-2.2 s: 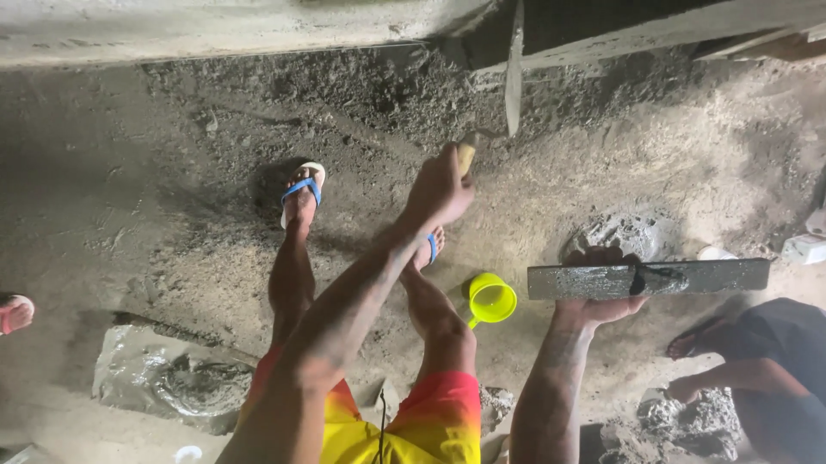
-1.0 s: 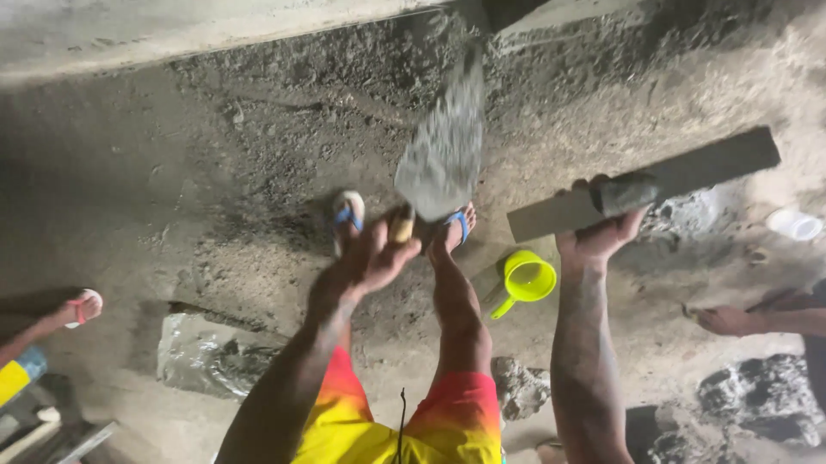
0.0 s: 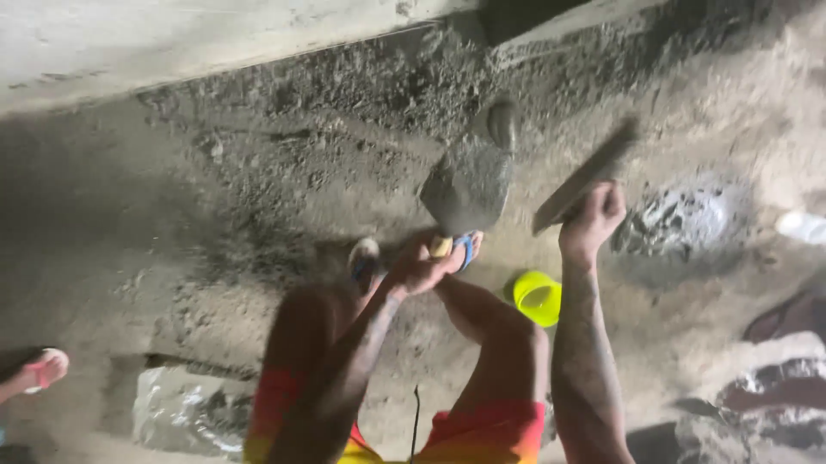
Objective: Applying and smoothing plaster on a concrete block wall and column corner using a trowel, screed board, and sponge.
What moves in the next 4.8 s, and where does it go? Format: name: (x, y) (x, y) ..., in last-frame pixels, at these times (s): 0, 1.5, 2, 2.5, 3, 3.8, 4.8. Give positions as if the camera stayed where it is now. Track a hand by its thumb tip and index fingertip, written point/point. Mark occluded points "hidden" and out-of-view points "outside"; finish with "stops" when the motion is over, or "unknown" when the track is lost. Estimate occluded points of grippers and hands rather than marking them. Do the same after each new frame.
pointed trowel with wooden handle: (465, 193) (546, 67) (584, 80) (501, 81) (522, 73) (504, 67) (478, 72)
long rectangular screed board with handle: (586, 178) (680, 91) (676, 82) (661, 95) (663, 102) (664, 91) (653, 114)
left hand: (476, 250)/(469, 254) (511, 124)/(508, 130) (543, 147)/(522, 143) (476, 144)/(473, 131) (493, 134)/(494, 130) (487, 147)/(482, 145) (461, 119)/(458, 112)
right hand: (608, 183)/(591, 201) (686, 110)/(688, 76) (701, 103)/(702, 67) (679, 102)/(685, 69) (683, 117)/(696, 82) (682, 98)/(683, 75) (683, 131)/(693, 98)

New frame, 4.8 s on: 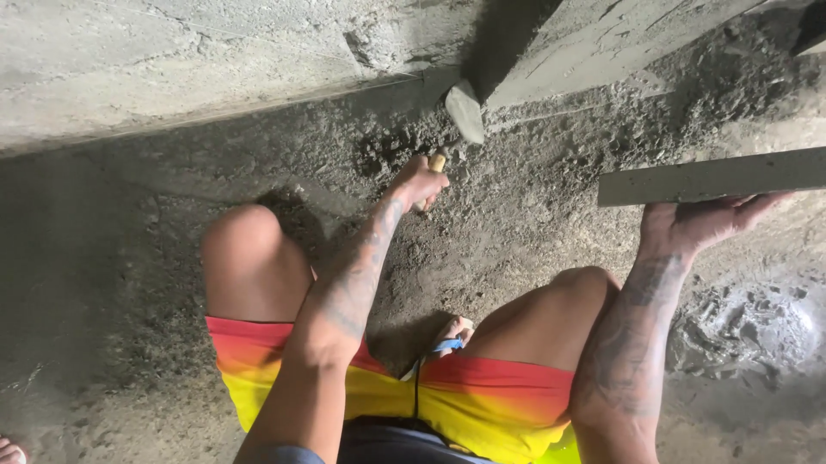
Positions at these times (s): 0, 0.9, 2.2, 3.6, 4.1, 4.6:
pointed trowel with wooden handle: (460, 129) (498, 197) (740, 357) (524, 253) (447, 202) (448, 130)
long rectangular screed board with handle: (716, 177) (815, 223) (720, 417) (635, 189) (597, 225) (641, 269)
left hand: (439, 186)/(437, 178) (468, 227)/(458, 237) (679, 356)/(682, 331) (473, 302)/(470, 297) (421, 225)/(422, 263) (427, 155)/(425, 188)
right hand: (781, 196)/(775, 155) outside (733, 431)/(737, 394) (638, 199)/(629, 207) (610, 228)/(607, 239) (647, 292)/(637, 301)

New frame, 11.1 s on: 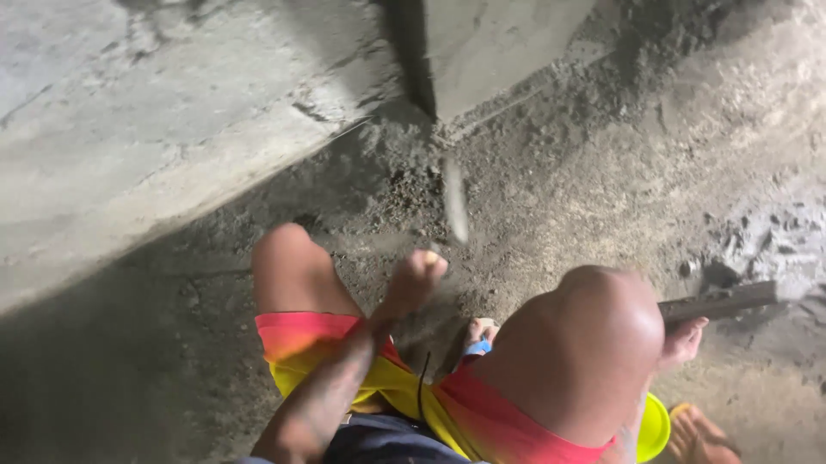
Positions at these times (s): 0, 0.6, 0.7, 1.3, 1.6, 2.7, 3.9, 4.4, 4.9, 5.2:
pointed trowel with wooden handle: (452, 217) (639, 263) stops
long rectangular screed board with handle: hidden (696, 361) (685, 347) (634, 320) (657, 380) outside outside outside (618, 463) (578, 440)
small yellowish sponge: hidden hidden hidden hidden hidden (618, 397) (619, 408) outside (622, 407) outside
left hand: (441, 258)/(435, 276) (560, 277)/(567, 254) (535, 265)/(539, 246) (499, 256)/(501, 245) (528, 278)/(531, 267) (602, 403)/(599, 398) (619, 417)/(617, 407) outside (619, 411)/(624, 409) (629, 463)/outside

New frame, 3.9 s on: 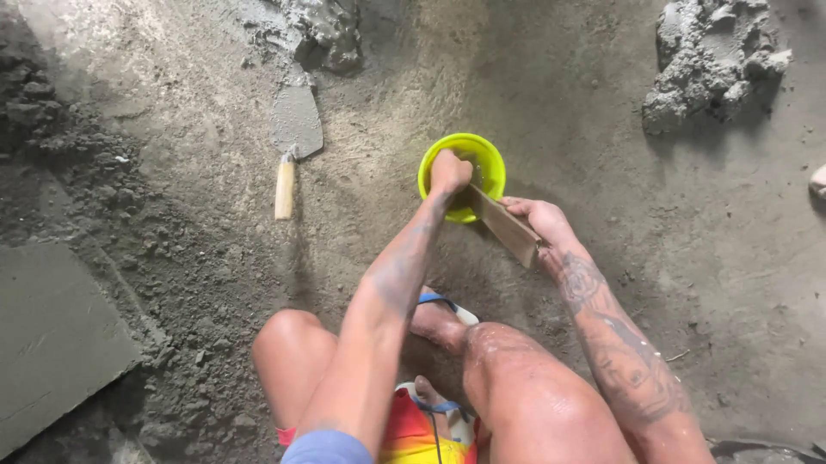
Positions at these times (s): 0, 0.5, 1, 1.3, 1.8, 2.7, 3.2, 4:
long rectangular screed board with handle: (503, 224) (511, 222) (496, 194) (493, 210) (495, 201) (518, 188) (472, 179) (474, 170)
small yellowish sponge: (462, 162) (505, 199) (460, 160) (497, 195) (465, 178) (486, 161) (560, 144) (561, 143)
left hand: (468, 166)/(464, 161) (488, 209)/(509, 200) (462, 165)/(463, 157) (478, 203)/(501, 187) (466, 190)/(463, 185) (477, 175)/(481, 159) (559, 162)/(552, 141) (558, 156)/(552, 146)
right hand: (511, 210)/(499, 201) (503, 213)/(496, 205) (503, 196)/(496, 183) (490, 179)/(487, 170) (504, 186)/(509, 154) (536, 189)/(553, 149) (505, 183)/(518, 138) (498, 176)/(502, 154)

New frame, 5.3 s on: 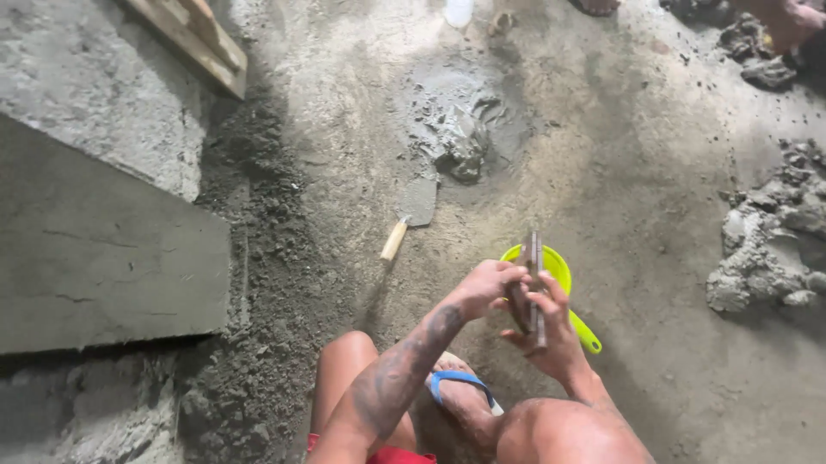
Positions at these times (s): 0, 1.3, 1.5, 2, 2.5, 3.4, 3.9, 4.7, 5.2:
long rectangular screed board with handle: (530, 291) (303, 303) (308, 317) (327, 324) (353, 332) (333, 312) (351, 310) (353, 315) (341, 321)
lime green plastic water dipper: (542, 275) (407, 300) stops
small yellowish sponge: hidden hidden hidden (394, 298) (412, 305) (413, 294) (414, 287) (396, 294) (400, 292)
left hand: (530, 271)/(527, 280) (305, 309)/(306, 301) (319, 317)/(321, 309) (344, 316)/(351, 319) (368, 315)/(370, 316) (348, 297)/(358, 304) (368, 298)/(374, 303) (368, 298)/(375, 301) (354, 304)/(360, 301)
right hand: (509, 336)/(532, 296) (434, 293)/(434, 277) (409, 311)/(407, 297) (397, 310)/(390, 284) (413, 306)/(405, 301) (412, 322)/(414, 316) (418, 299)/(412, 277) (399, 303)/(387, 285) (406, 298)/(395, 285)

